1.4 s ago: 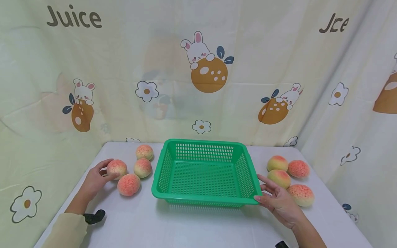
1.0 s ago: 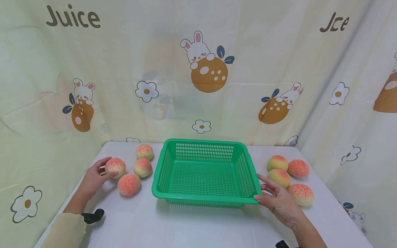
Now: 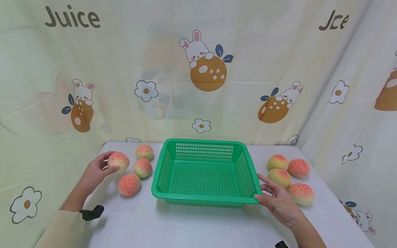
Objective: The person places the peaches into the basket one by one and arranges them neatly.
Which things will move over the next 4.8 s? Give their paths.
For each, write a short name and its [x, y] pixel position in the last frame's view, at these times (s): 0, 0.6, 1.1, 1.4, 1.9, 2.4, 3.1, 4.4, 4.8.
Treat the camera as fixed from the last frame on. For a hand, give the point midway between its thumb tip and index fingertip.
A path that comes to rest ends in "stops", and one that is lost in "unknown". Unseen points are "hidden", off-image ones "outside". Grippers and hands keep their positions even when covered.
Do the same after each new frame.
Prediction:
pink and cream peach: [118, 162] [127, 154] [134, 150] [140, 148] [150, 147] [160, 143] [174, 141] [194, 140] [199, 143]
left hand: [127, 157] [135, 150] [143, 146] [149, 144] [158, 143] [168, 140] [182, 138] [201, 138] [205, 140]

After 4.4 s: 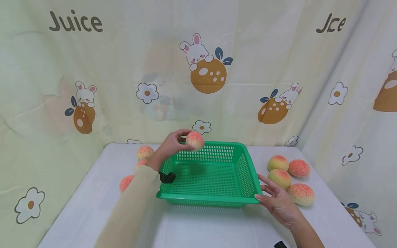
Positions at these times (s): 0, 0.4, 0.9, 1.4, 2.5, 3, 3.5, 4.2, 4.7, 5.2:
pink and cream peach: [195, 141] [200, 143] [204, 145] [208, 148] [222, 155] [226, 159] [228, 162] stops
left hand: [201, 139] [206, 141] [210, 142] [215, 146] [227, 153] [231, 158] [233, 159] [234, 161] [232, 161] [229, 157]

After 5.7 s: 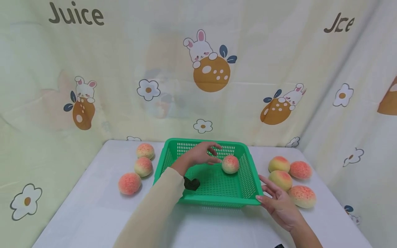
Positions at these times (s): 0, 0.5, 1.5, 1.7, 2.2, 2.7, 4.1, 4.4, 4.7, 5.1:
left hand: [227, 155] [218, 157] [177, 165] [168, 170] [149, 176] [135, 180] [139, 180] stops

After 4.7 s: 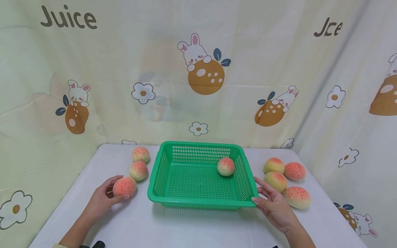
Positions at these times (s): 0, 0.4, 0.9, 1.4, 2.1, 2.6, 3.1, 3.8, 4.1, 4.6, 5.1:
rosy pink peach: [125, 187] [124, 188] [124, 186] [128, 181] [134, 173] [145, 167] [157, 161] [172, 154] [176, 153] [178, 152] [183, 148]
left hand: [136, 183] [135, 183] [136, 180] [139, 176] [144, 169] [154, 163] [166, 158] [180, 151] [185, 150] [187, 148] [192, 145]

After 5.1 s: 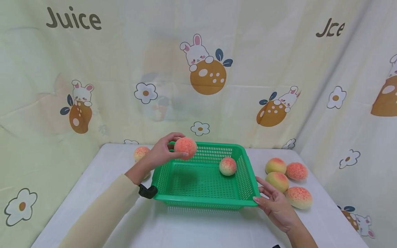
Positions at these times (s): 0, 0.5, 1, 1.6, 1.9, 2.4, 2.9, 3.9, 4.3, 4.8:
rosy pink peach: [185, 148] [194, 148] [200, 151] [202, 155] [205, 158] [202, 161] stops
left hand: [194, 145] [202, 146] [208, 147] [210, 152] [213, 155] [209, 157] [208, 159] [208, 160] [208, 160] [205, 158]

